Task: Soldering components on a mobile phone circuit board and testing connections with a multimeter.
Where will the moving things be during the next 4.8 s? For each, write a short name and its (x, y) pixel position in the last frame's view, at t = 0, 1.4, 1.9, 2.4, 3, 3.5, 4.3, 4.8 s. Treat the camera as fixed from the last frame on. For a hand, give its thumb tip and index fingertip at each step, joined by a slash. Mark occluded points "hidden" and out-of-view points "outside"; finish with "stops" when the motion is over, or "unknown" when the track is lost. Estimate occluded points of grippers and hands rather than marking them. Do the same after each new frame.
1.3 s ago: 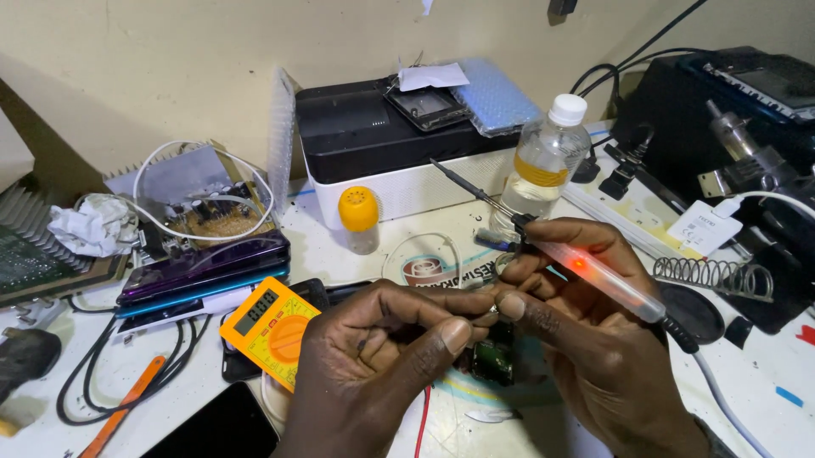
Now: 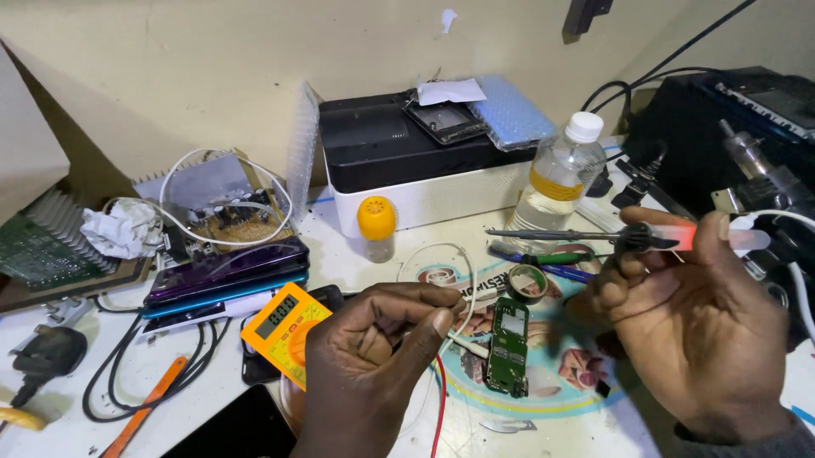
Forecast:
soldering iron with translucent handle: (649, 237) (553, 330) (556, 309) (634, 255) (649, 301) (652, 313) (638, 313) (635, 315)
short piece of solder wire: (458, 303) (484, 343) (494, 349) (445, 312) stops
left hand: (447, 319)/(439, 321) (468, 350)/(465, 363) (485, 359)/(481, 361) (436, 320)/(432, 330) (431, 322)/(423, 340) (442, 330)/(425, 360) (437, 325)/(427, 355) (440, 325)/(429, 352)
right hand: (715, 214)/(631, 208) (485, 364)/(497, 303) (504, 354)/(526, 289) (699, 233)/(608, 218) (694, 285)/(649, 290) (689, 287)/(678, 317) (682, 304)/(645, 304) (677, 303)/(644, 307)

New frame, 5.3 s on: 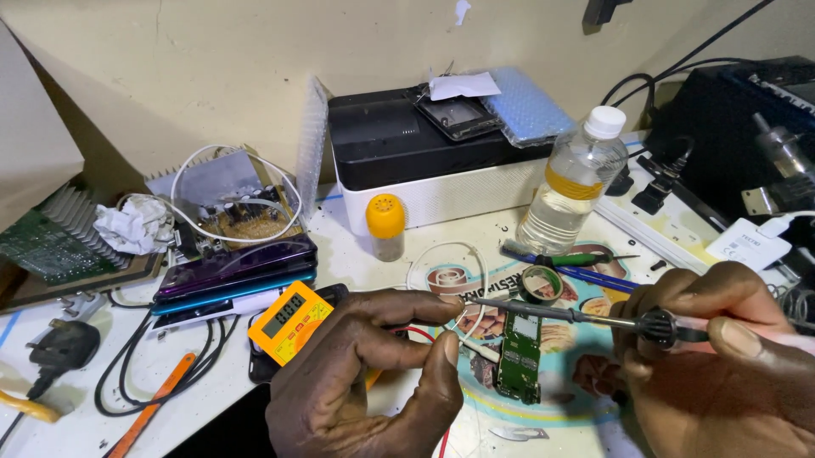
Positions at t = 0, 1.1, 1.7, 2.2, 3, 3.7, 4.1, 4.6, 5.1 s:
soldering iron with translucent handle: (667, 329) (663, 383) (663, 380) (662, 378) (665, 363) (663, 306) (591, 347) stops
short piece of solder wire: (457, 319) (447, 313) (446, 313) (447, 313) (445, 314) (470, 337) (538, 387) (540, 382) (541, 381)
left hand: (452, 329)/(439, 366) (441, 318)/(431, 365) (442, 318)/(435, 361) (444, 320)/(436, 357) (444, 326)/(435, 361) (463, 350)/(454, 372) (524, 400)/(512, 411) (531, 401)/(507, 410) (526, 401)/(509, 404)
right hand: (726, 329)/(684, 317) (717, 401)/(702, 363) (715, 392)/(701, 364) (714, 392)/(703, 367) (718, 374)/(702, 358) (727, 310)/(719, 300) (541, 401)/(565, 317) (545, 387)/(577, 320) (540, 377)/(573, 318)

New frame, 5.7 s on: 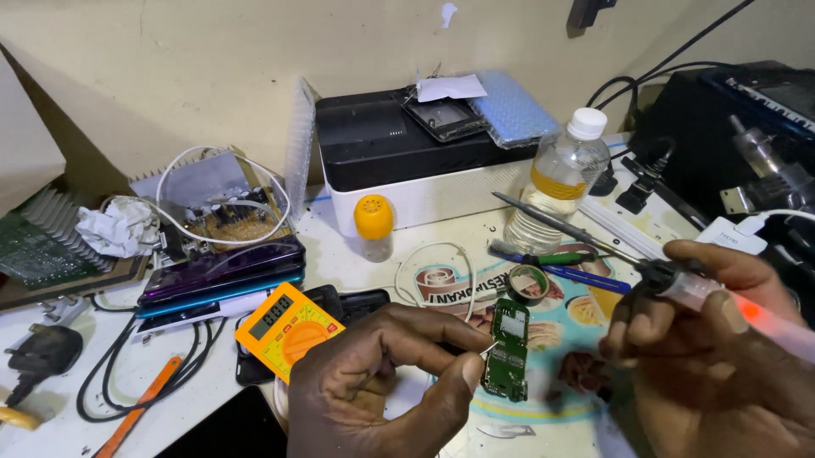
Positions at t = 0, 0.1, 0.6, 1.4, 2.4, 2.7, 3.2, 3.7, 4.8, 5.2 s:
soldering iron with translucent handle: (675, 282) (696, 301) (698, 322) (696, 336) (657, 319) (612, 319) (600, 322) (600, 322) (605, 322) (695, 339)
short piece of solder wire: (488, 347) (486, 347) (481, 346) (478, 353) (480, 384) (474, 383) (475, 387) (476, 388) (480, 396) (482, 407)
left hand: (477, 360)/(465, 374) (474, 357)/(460, 374) (467, 356)/(453, 375) (474, 364)/(454, 382) (470, 402)/(454, 410) (466, 393)/(451, 404) (466, 397)/(450, 408) (469, 396)/(452, 411) (472, 412)/(448, 424) (471, 423)/(454, 433)
right hand: (707, 300)/(676, 252) (746, 291)/(694, 277) (738, 308)/(720, 284) (721, 306)/(694, 328) (693, 306)/(651, 308) (638, 307)/(612, 307) (624, 313)/(593, 313) (622, 312)/(596, 314) (625, 307)/(602, 314) (711, 329)/(670, 336)

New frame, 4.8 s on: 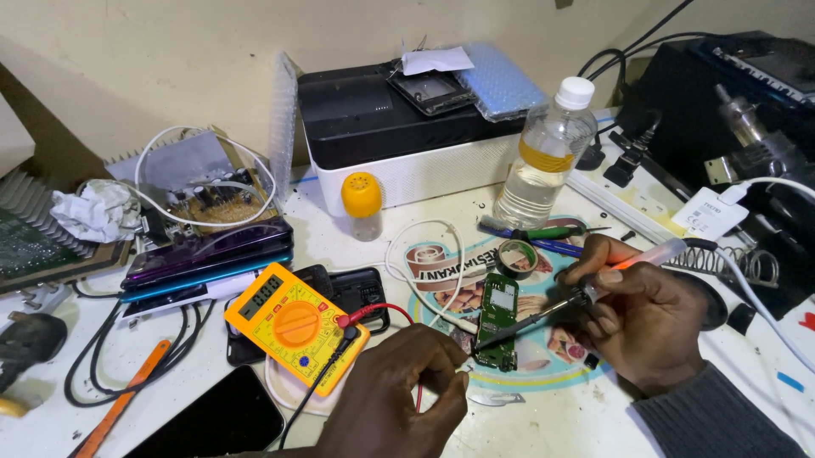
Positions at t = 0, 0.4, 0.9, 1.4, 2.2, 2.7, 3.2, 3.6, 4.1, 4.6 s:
soldering iron with translucent handle: (591, 290) (676, 301) (710, 331) (707, 373) (528, 356) (493, 378) (544, 353) (637, 363) (614, 350) (608, 352)
short piece of solder wire: (469, 366) (470, 377) (486, 392) (474, 378) hidden hidden hidden hidden (468, 388) (471, 390)
left hand: (461, 381)/(438, 394) (460, 392)/(444, 402) (480, 396)/(462, 397) (470, 383)/(444, 405) (459, 375)/(466, 371) (446, 400)/(441, 399) (441, 394)/(433, 402) (458, 401)/(444, 408) (460, 400)/(454, 405) (462, 402)/(453, 405)
right hand: (610, 275)/(587, 283) (692, 290)/(652, 300) (714, 323)/(715, 327) (676, 379)/(659, 347) (511, 382)/(495, 351) (484, 394)/(463, 371) (496, 378)/(497, 340) (664, 354)/(619, 343) (642, 347)/(636, 381) (631, 342)/(600, 342)

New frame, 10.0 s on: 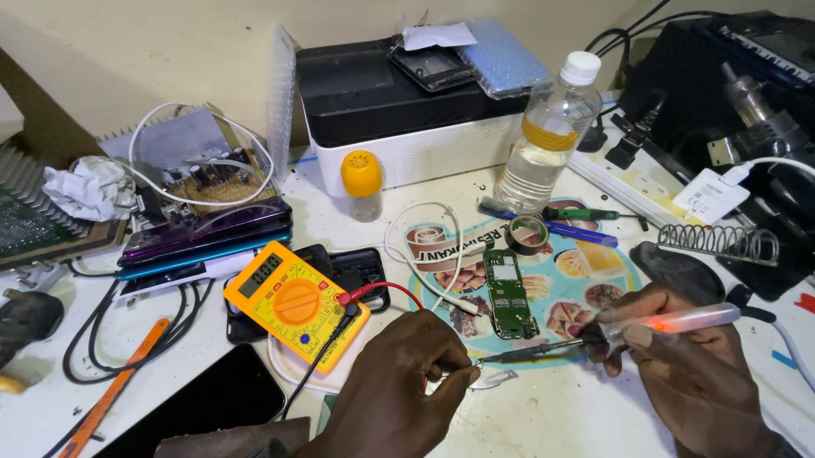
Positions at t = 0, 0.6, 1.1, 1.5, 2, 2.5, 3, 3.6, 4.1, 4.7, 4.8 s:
soldering iron with translucent handle: (611, 332) (621, 323) (609, 331) (608, 332) (608, 333) (613, 329) (789, 309) (725, 290) (620, 343) (614, 347) (615, 347)
left hand: (470, 377)/(460, 383) (468, 365)/(455, 377) (459, 374)/(461, 382) (461, 371)/(463, 381) (467, 369)/(467, 377) (466, 364)/(469, 374) (465, 335)/(474, 334) (467, 347)/(468, 348) (455, 370)/(458, 380) stops
right hand: (641, 331)/(611, 324) (649, 317)/(618, 311) (635, 325)/(607, 321) (636, 328)/(605, 322) (636, 327)/(605, 322) (641, 323)/(608, 315) outside/(798, 291) (748, 294)/(724, 272) (638, 332)/(629, 334) (637, 336)/(620, 335) (638, 337)/(620, 334)

